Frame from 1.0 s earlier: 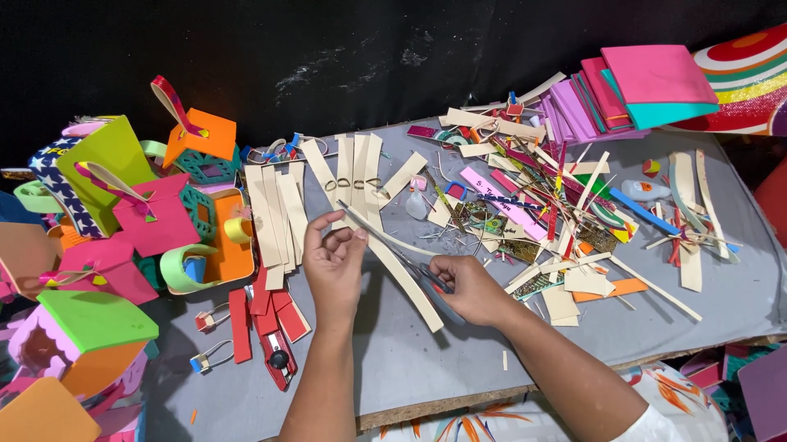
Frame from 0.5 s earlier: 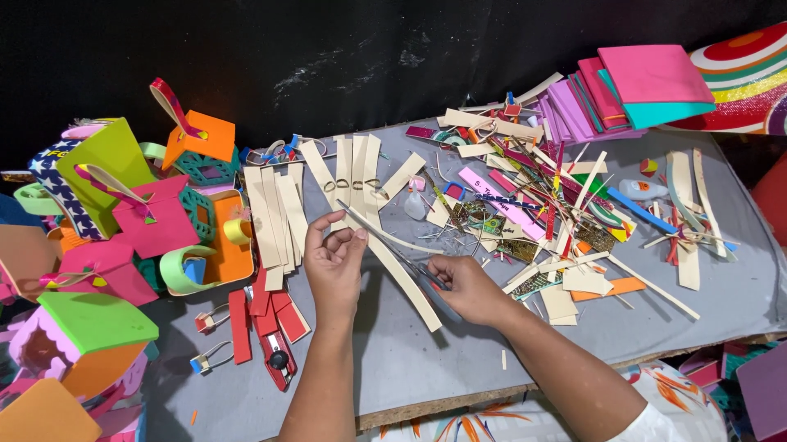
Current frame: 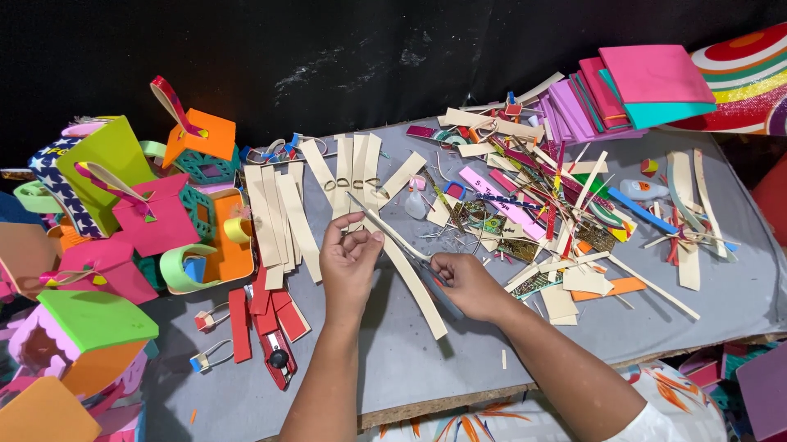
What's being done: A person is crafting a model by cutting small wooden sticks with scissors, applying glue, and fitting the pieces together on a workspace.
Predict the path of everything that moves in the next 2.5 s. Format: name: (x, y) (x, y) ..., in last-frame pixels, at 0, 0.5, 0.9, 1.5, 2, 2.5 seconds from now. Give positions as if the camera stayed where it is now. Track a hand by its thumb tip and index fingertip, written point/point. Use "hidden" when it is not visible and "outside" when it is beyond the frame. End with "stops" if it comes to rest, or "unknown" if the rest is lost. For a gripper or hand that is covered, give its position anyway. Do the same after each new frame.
metal scissors: (416, 260) (417, 251) (440, 225) (419, 249) (437, 233) (419, 249)
cream flat strip: (407, 273) (395, 272) (364, 250) (373, 249) (387, 224) (293, 201)
left hand: (378, 236)/(361, 216) (358, 232)/(336, 212) (324, 229)/(305, 217) (337, 228)/(320, 217) (402, 251)/(376, 221) (339, 232)/(322, 215)
right hand: (422, 288)/(433, 284) (421, 282)/(432, 281) (433, 259)/(440, 248) (421, 286)/(428, 270) (429, 270)/(434, 254) (422, 280)/(433, 282)

